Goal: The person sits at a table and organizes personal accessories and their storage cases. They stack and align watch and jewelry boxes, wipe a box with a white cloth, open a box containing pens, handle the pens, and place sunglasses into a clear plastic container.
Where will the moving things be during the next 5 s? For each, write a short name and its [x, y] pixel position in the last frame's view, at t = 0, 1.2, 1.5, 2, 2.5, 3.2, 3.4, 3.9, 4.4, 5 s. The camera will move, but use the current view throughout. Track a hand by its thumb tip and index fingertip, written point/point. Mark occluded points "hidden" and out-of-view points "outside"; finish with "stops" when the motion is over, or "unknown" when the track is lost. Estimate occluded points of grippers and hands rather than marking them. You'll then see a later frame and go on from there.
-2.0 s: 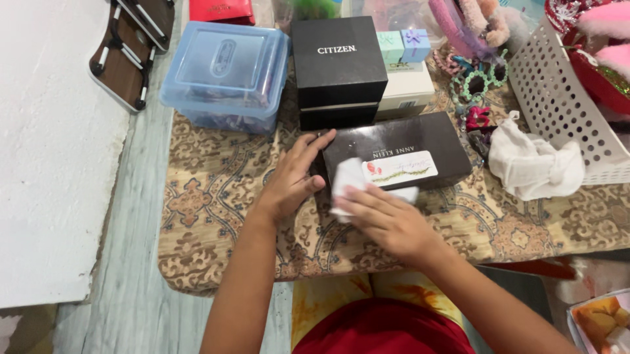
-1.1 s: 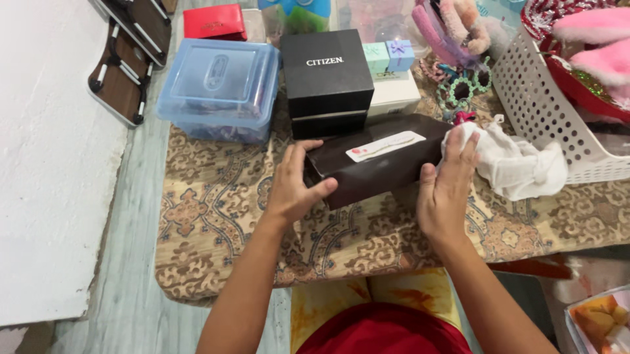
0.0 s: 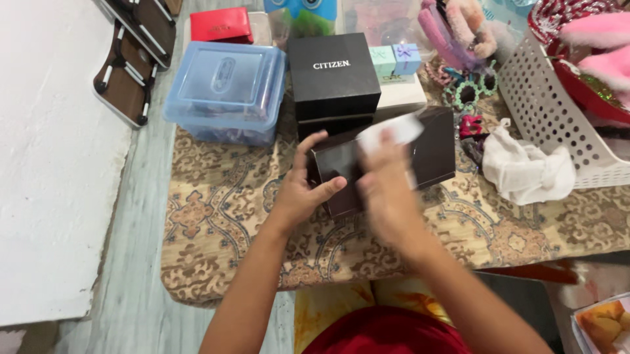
small white wiping cloth: [392, 132] [338, 182] [436, 136] [430, 113] [369, 134] [344, 187] [366, 174] [448, 149] [460, 135] [479, 112]
dark brown Anne Klein box sleeve with white sticker: [384, 159] [381, 155] [375, 158] [379, 162] [368, 145] [379, 145] [380, 140] [372, 145] [364, 153] [370, 153]
left hand: [346, 180]/[321, 131] [343, 213]/[304, 129] [346, 209]/[320, 138] [349, 212]/[326, 141] [343, 193]/[311, 152] [317, 187]/[319, 140] [345, 185]/[310, 140] [338, 177]/[309, 143] [322, 168]/[304, 141] [330, 173]/[295, 127]
right hand: [370, 174]/[370, 141] [340, 222]/[328, 197] [443, 143]/[434, 135] [459, 97]/[439, 115] [375, 150]/[363, 137] [325, 202]/[362, 164] [349, 183]/[384, 161] [445, 144]/[450, 123] [485, 86]/[491, 81] [432, 122]/[440, 120]

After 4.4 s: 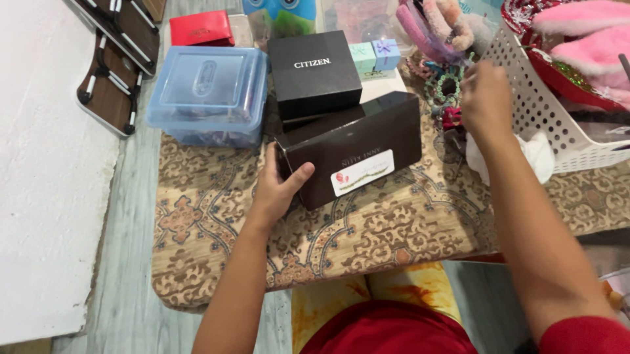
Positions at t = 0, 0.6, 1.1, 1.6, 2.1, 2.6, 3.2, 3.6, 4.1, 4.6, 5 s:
small white wiping cloth: [448, 123] [476, 98] stops
dark brown Anne Klein box sleeve with white sticker: [351, 150] [357, 151] [361, 150] [388, 150] [427, 133] [434, 130] [450, 109] [384, 132] [312, 167] [208, 193] [210, 188]
glossy black Anne Klein hinged case: hidden hidden hidden [310, 169] [323, 159] [316, 162] [307, 165] [361, 192] [382, 190] [355, 170] [361, 168]
left hand: [310, 166]/[293, 141] [319, 171]/[283, 128] [302, 162]/[284, 134] [299, 157]/[291, 145] [273, 151]/[275, 148] [260, 154]/[265, 158] [243, 156]/[250, 160] [286, 145]/[279, 150] [244, 170]/[230, 149] [148, 192]/[140, 173] [320, 194]/[316, 168]
right hand: [465, 83]/[470, 78] [416, 119]/[424, 117] [426, 114]/[430, 117] [453, 104]/[449, 111] [484, 89]/[481, 96] [488, 87]/[486, 93] [512, 78]/[505, 82] [454, 77]/[450, 80] [368, 106]/[370, 120] [357, 135]/[355, 130] [379, 135]/[378, 125]

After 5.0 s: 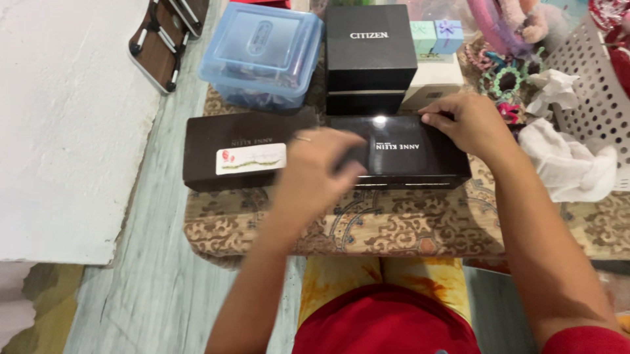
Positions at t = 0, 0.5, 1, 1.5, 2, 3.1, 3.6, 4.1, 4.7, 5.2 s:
glossy black Anne Klein hinged case: [398, 151] [438, 173] [422, 161] [419, 141] [422, 134] [419, 142] [420, 142] [420, 141] [421, 134] [422, 127]
left hand: [357, 169]/[358, 142] [396, 159]/[395, 154] [390, 210]/[380, 141] [365, 178]/[390, 114] [358, 173]/[375, 89] [367, 177]/[354, 147] [365, 178]/[349, 151] [364, 178]/[351, 150] [371, 182]/[351, 153] [374, 186]/[352, 158]
right hand: [424, 119]/[424, 110] [466, 191]/[482, 198] [473, 158]/[469, 154] [471, 181]/[469, 130] [461, 174]/[469, 121] [492, 113]/[471, 98] [493, 106]/[469, 98] [496, 102]/[468, 98] [494, 73]/[472, 85] [494, 56]/[468, 63]

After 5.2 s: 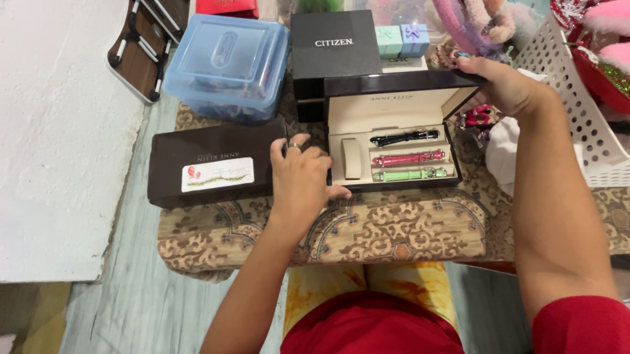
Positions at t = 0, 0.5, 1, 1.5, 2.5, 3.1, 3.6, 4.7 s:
glossy black Anne Klein hinged case: [394, 136] [405, 121] stops
black watch strap: [405, 137] [405, 137] [413, 135] [414, 132] stops
pink watch strap: [408, 157] [408, 157] [408, 157] [408, 157] [408, 157] [414, 151] [418, 148] [413, 150]
left hand: [349, 197]/[325, 169] [386, 150]/[386, 146] [388, 143]/[388, 137] [380, 134]/[378, 131] [393, 150]/[388, 134] [393, 158]/[386, 150] [394, 149]/[389, 145] [383, 156]/[381, 149]
right hand: [464, 61]/[441, 67] [473, 99]/[478, 102] [428, 138]/[432, 127] [444, 134]/[446, 122] [434, 137]/[434, 122] [436, 158]/[436, 143] [443, 154]/[442, 134] [448, 149]/[447, 140]

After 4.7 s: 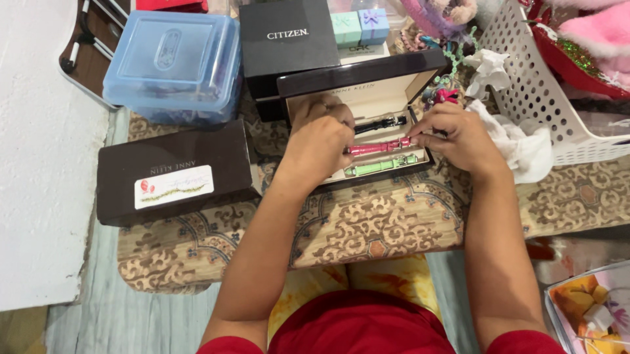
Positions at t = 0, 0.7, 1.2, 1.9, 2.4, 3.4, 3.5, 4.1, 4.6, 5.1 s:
left hand: [350, 156]/[346, 149] [367, 173]/[356, 164] [368, 172]/[359, 162] [352, 161]/[345, 149] [351, 161]/[348, 148] [348, 137]/[347, 127] [346, 139]/[342, 129] [350, 138]/[346, 126] [341, 150]/[336, 138] [361, 158]/[355, 150]
right hand: [415, 143]/[413, 134] [411, 164]/[408, 151] [414, 156]/[411, 141] [415, 148]/[412, 130] [415, 141]/[412, 133] [409, 123]/[410, 117] [417, 118]/[418, 110] [414, 122]/[413, 113] [423, 112]/[424, 107] [410, 154]/[407, 137]

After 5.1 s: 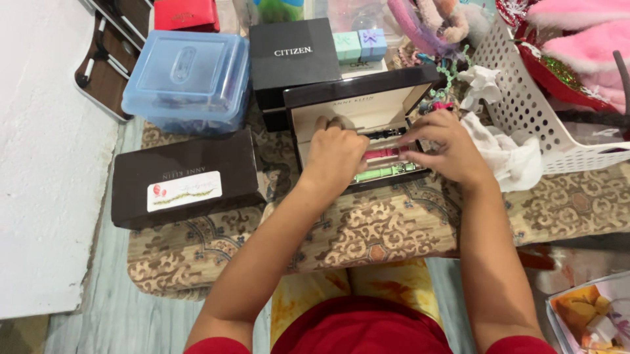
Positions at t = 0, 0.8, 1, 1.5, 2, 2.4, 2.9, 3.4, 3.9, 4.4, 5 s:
left hand: [361, 162]/[356, 155] [347, 167]/[349, 156] [348, 160]/[349, 154] [346, 166]/[349, 156] [351, 165]/[346, 156] [354, 166]/[350, 156] [346, 189]/[320, 153] [327, 178]/[320, 157] [327, 176]/[324, 156] [333, 178]/[328, 157] [298, 114]/[292, 102]
right hand: [408, 159]/[405, 143] [402, 153]/[397, 142] [403, 150]/[398, 140] [401, 151]/[398, 140] [412, 147]/[406, 131] [418, 151]/[415, 142] [429, 108]/[432, 85] [443, 102]/[442, 89] [470, 98]/[479, 89] [455, 102]/[447, 90] [475, 97]/[462, 84]

